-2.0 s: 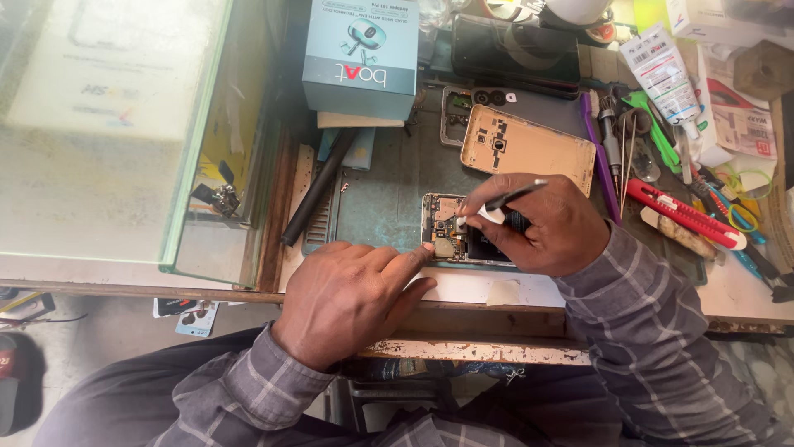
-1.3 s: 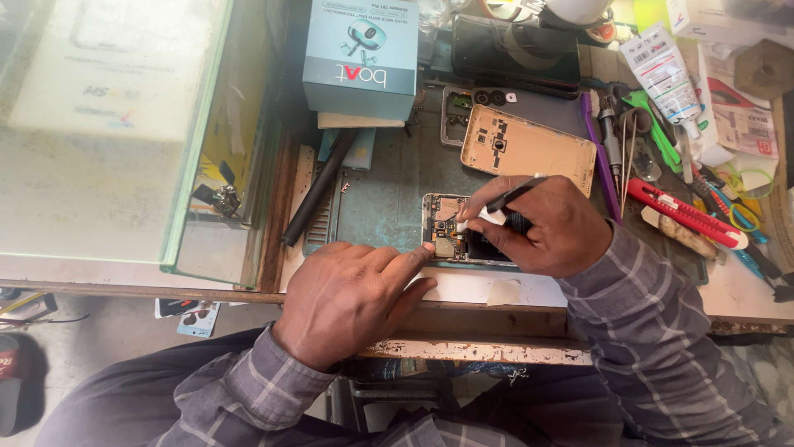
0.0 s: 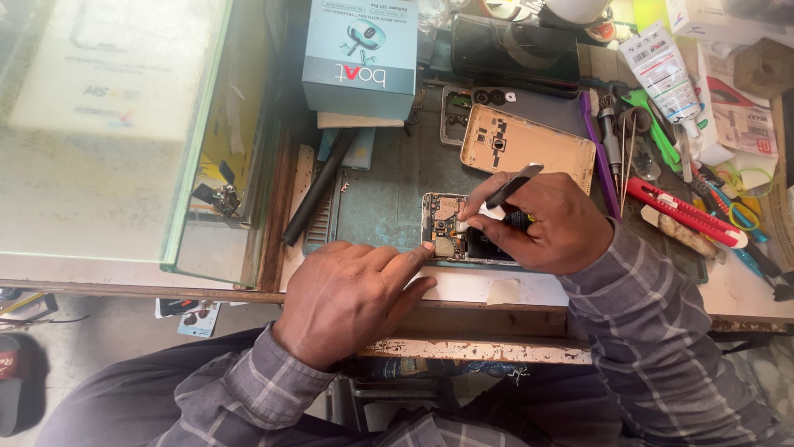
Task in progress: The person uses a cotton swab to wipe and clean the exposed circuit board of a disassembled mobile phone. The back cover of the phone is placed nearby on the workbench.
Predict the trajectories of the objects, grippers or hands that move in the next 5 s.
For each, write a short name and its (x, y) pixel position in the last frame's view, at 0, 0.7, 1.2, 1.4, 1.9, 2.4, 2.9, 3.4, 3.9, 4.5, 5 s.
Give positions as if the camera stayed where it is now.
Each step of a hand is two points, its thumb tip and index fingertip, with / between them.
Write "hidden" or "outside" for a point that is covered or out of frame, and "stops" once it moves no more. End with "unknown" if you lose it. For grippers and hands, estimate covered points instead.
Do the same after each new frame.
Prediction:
black tweezers tipped with a white cotton swab: (496, 201) (492, 207) (498, 201) (495, 220) (498, 205) (494, 201) (494, 204) (495, 200) stops
right hand: (474, 224)/(470, 207) (470, 222)/(461, 210) (468, 213)/(461, 201) (462, 232)/(453, 220) (472, 219)/(465, 207) (466, 217)/(460, 204) (465, 221)/(460, 210) (467, 214)/(461, 203) stops

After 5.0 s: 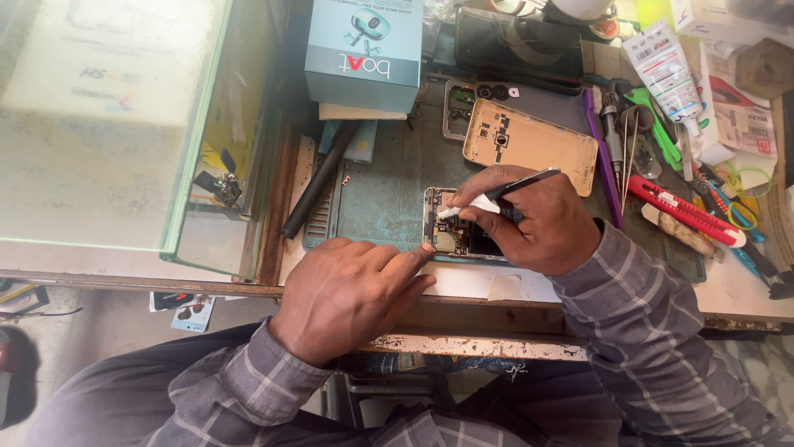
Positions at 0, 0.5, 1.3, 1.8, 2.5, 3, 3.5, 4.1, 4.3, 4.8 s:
black tweezers tipped with a white cotton swab: (494, 196) (495, 196) (494, 196) (498, 196) (505, 200) (512, 202) (507, 203) (504, 199) stops

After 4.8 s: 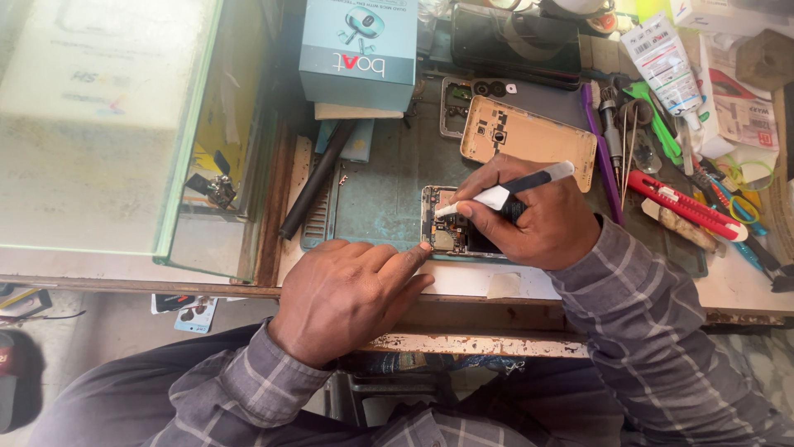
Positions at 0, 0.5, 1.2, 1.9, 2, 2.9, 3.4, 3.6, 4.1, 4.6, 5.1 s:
black tweezers tipped with a white cotton swab: (501, 192) (504, 192) (502, 196) (500, 208) (505, 202) (504, 203) (504, 208) (504, 208) (505, 210) (506, 207) (507, 203)
right hand: (465, 208)/(468, 198) (466, 209)/(471, 196) (463, 212)/(469, 199) (461, 224)/(468, 209) (467, 213)/(474, 199) (464, 216)/(472, 202) (467, 224)/(470, 211) (466, 225)/(472, 211) (468, 226)/(472, 213) (468, 224)/(473, 210) (466, 217)/(472, 203)

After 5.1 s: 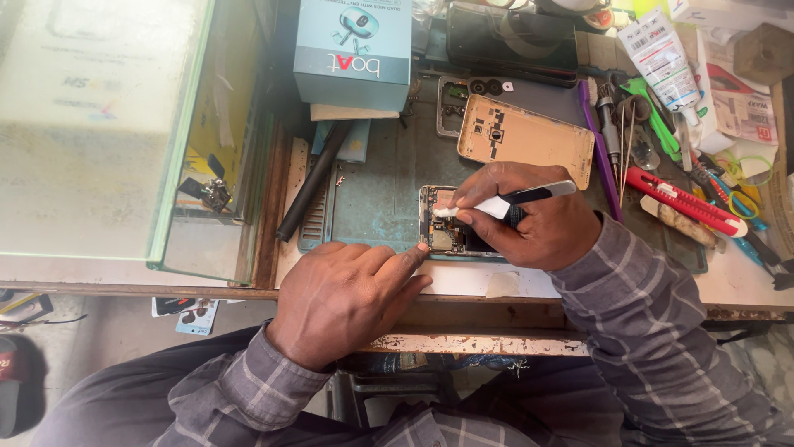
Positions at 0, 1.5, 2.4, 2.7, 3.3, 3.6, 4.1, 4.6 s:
black tweezers tipped with a white cotton swab: (502, 202) (501, 201) (507, 205) (511, 209) (507, 204) (530, 195) (512, 192) (509, 188)
left hand: (423, 284)/(421, 248) (421, 284)/(419, 249) (427, 254)/(408, 237) (438, 229)/(422, 218) (469, 306)/(468, 291) (409, 211)/(394, 200) (405, 214)/(393, 209) (407, 216)/(395, 209)
right hand: (462, 217)/(468, 203) (462, 216)/(465, 204) (465, 215)/(473, 203) (469, 214)/(472, 204) (460, 212)/(468, 200) (482, 208)/(486, 199) (471, 206)/(477, 195) (471, 201)/(477, 192)

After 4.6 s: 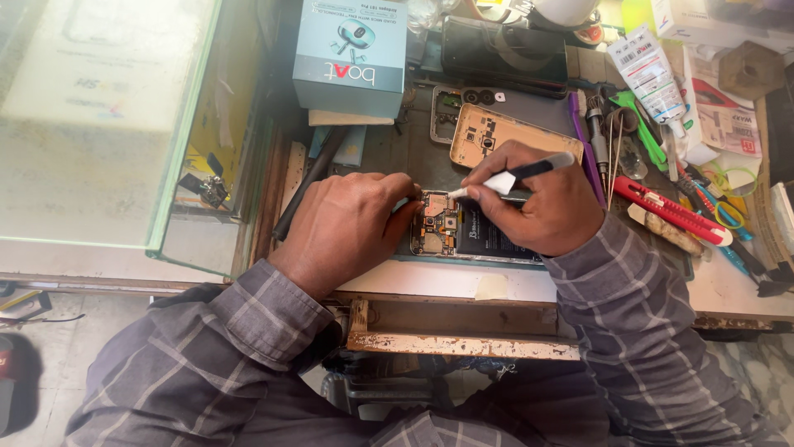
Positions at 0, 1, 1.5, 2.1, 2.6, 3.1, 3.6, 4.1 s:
black tweezers tipped with a white cotton swab: (510, 178) (505, 184) (499, 191) (507, 202) (497, 206) stops
right hand: (476, 192)/(480, 183) (468, 198)/(475, 189) (464, 211)/(470, 199) (466, 227)/(472, 212) (464, 234)/(466, 218) (469, 238)/(473, 223) (463, 236)/(472, 222) (462, 233)/(467, 219)

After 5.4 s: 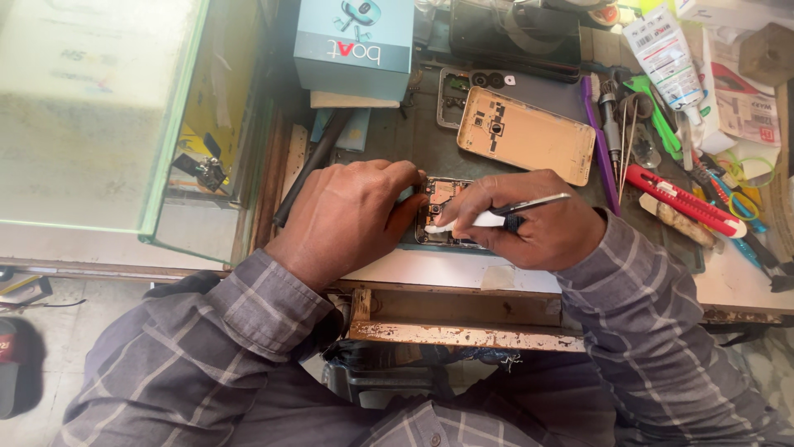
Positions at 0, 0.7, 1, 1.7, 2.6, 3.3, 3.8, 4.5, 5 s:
right hand: (465, 237)/(463, 228) (458, 237)/(454, 226) (457, 235)/(455, 225) (456, 232)/(453, 222) (459, 228)/(456, 215) (458, 224)/(456, 211) (455, 242)/(453, 230) stops

